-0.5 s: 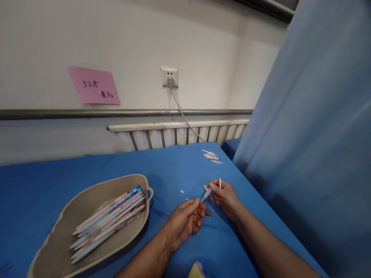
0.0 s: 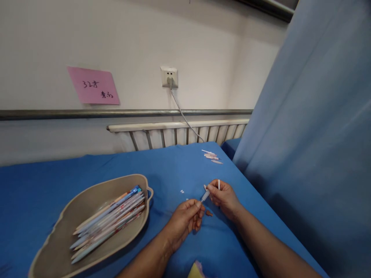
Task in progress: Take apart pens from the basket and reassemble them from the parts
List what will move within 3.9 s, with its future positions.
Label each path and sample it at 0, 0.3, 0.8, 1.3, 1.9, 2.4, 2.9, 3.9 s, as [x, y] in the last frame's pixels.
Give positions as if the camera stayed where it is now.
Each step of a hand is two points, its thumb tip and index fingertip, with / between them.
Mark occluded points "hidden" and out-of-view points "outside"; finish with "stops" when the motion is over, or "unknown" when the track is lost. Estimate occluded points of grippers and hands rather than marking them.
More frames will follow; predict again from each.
left hand: [203, 202]/[203, 210] [203, 202]/[202, 208] [197, 197]/[199, 198] [201, 198]/[200, 204] [198, 196]/[201, 205] [199, 198]/[200, 208] [200, 198]/[204, 204] [200, 198]/[204, 202]
right hand: [208, 186]/[210, 190] [206, 192]/[205, 191] [213, 183]/[206, 182] [206, 189]/[207, 192] [210, 185]/[213, 191] [210, 186]/[211, 190] [205, 192]/[205, 195] unknown

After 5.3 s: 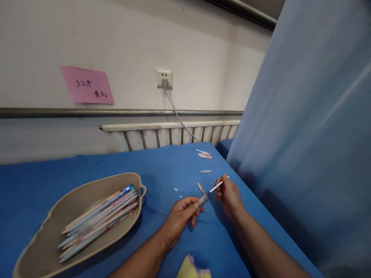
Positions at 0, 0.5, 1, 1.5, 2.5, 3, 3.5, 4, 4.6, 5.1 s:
white ink refill: [218, 185] [221, 187] [208, 197] [207, 195] [205, 202] [191, 186] [190, 186] [202, 193] [200, 197] hidden
patterned pink pen barrel: [201, 188] [201, 188] [201, 188] [201, 188] [201, 188] [201, 188] [201, 190] [214, 179] [206, 185] [205, 187]
pale pink pen grip section: [201, 201] [202, 206] [202, 213] [202, 214] [201, 218] [188, 205] [187, 203] [195, 206] [195, 205] [195, 203]
left hand: [202, 202]/[204, 207] [204, 205]/[207, 210] [205, 210]/[209, 212] [204, 210]/[207, 213] [206, 215]/[207, 202] [192, 200]/[192, 189] [190, 198]/[191, 189] [199, 204]/[201, 197] [199, 206]/[200, 198] [202, 206]/[195, 203]
right hand: [222, 174]/[218, 186] [227, 174]/[221, 188] [207, 188]/[197, 198] [204, 193]/[199, 188] [207, 191]/[202, 192] [211, 182]/[211, 183] [201, 191]/[203, 189] [212, 177]/[211, 179] [203, 189]/[201, 190] [199, 193]/[199, 192]

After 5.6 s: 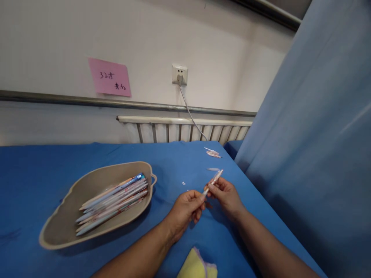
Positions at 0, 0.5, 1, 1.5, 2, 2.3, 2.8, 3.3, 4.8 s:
patterned pink pen barrel: [216, 178] [215, 178] [216, 179] [217, 179] [218, 179] [218, 178] [220, 180] [214, 185] [212, 188]
small brown pen cap: [209, 204] [209, 204] [209, 204] [209, 204] [209, 204] [209, 204] [209, 204] [209, 204] [217, 179]
left hand: [205, 193]/[204, 203] [202, 189]/[202, 200] [203, 191]/[199, 200] [203, 190]/[200, 197] [202, 188]/[199, 197] [201, 187]/[200, 200] [207, 192]/[206, 196] [207, 194]/[203, 194] [207, 195]/[207, 195]
right hand: [209, 185]/[209, 185] [205, 184]/[205, 188] [207, 182]/[203, 187] [208, 183]/[204, 187] [209, 182]/[205, 186] [210, 182]/[205, 185] [208, 187]/[205, 183] [218, 180]/[211, 180] [219, 177]/[218, 174]

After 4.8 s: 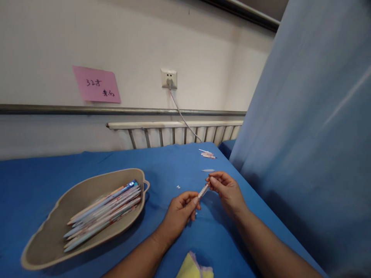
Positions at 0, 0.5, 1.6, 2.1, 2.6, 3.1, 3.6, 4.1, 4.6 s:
patterned pink pen barrel: [203, 192] [203, 194] [202, 192] [185, 186] [192, 192] [199, 196] [193, 192] [179, 183] [179, 183]
pale pink pen grip section: hidden hidden [187, 220] [177, 208] [179, 216] [183, 221] [180, 218] [173, 206] [173, 207]
small brown pen cap: [209, 182] [207, 185] [208, 182] [200, 206] [203, 196] [205, 185] [207, 183] hidden hidden
left hand: [201, 198]/[201, 198] [202, 199]/[202, 202] [200, 196]/[200, 199] [185, 186]/[188, 190] [193, 192]/[195, 199] [199, 197]/[200, 205] [193, 192]/[196, 198] [181, 182]/[184, 183] [180, 183]/[183, 184]
right hand: [211, 179]/[210, 176] [209, 181]/[208, 178] [211, 179]/[209, 178] [201, 207]/[199, 207] [204, 189]/[202, 187] [209, 183]/[205, 180] [208, 183]/[205, 183] [197, 208]/[191, 208] [192, 214]/[192, 215]

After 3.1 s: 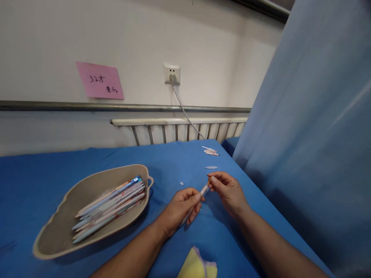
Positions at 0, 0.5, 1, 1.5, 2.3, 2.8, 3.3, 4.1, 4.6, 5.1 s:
patterned pink pen barrel: [203, 192] [197, 188] [183, 179] [182, 178] [200, 188] [202, 191] [201, 187] [194, 183] stops
pale pink pen grip section: [187, 216] [183, 213] [177, 201] [177, 202] hidden hidden hidden hidden hidden [186, 213]
small brown pen cap: [209, 181] [211, 179] hidden hidden [207, 198] [207, 198] [207, 198] hidden hidden hidden
small white pen plunger: [193, 207] [193, 207] [193, 207] [193, 210] [210, 182] [209, 186] hidden hidden [212, 193] [212, 193]
left hand: [202, 193]/[203, 200] [197, 188]/[199, 193] [184, 178]/[187, 179] [183, 179]/[186, 180] [200, 195]/[201, 189] [203, 198]/[203, 191] [202, 193]/[201, 189] [196, 187]/[197, 185] stops
right hand: [212, 179]/[209, 176] [211, 179]/[209, 179] [200, 203]/[195, 203] [196, 209]/[195, 211] [213, 180]/[208, 181] [213, 185]/[207, 189] [214, 185]/[209, 188] [205, 197]/[203, 198] [214, 184]/[213, 186] [213, 187]/[212, 186]

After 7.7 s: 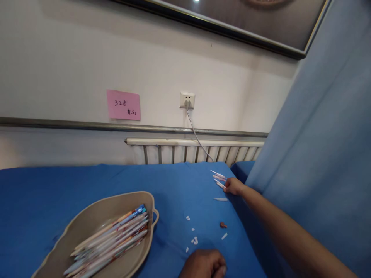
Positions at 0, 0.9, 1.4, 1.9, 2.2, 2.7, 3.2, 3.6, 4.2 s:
pale lilac pen grip section: [221, 199] [221, 199] [221, 199] [221, 199] [221, 199] [225, 196] [199, 237] [180, 276] [199, 254]
white ink refill: hidden [211, 224] [245, 204] [244, 202] [246, 201] [249, 200] [241, 216] [241, 220] [243, 215]
patterned pink pen barrel: hidden [201, 227] [209, 236] [219, 241] stops
left hand: [221, 271]/[225, 277] [211, 234]/[211, 236] [214, 241]/[213, 240] [224, 247]/[225, 245] [225, 243]/[226, 236] [228, 194]/[226, 188] [208, 251]/[207, 241] outside/[184, 277] [203, 258]/[206, 259]

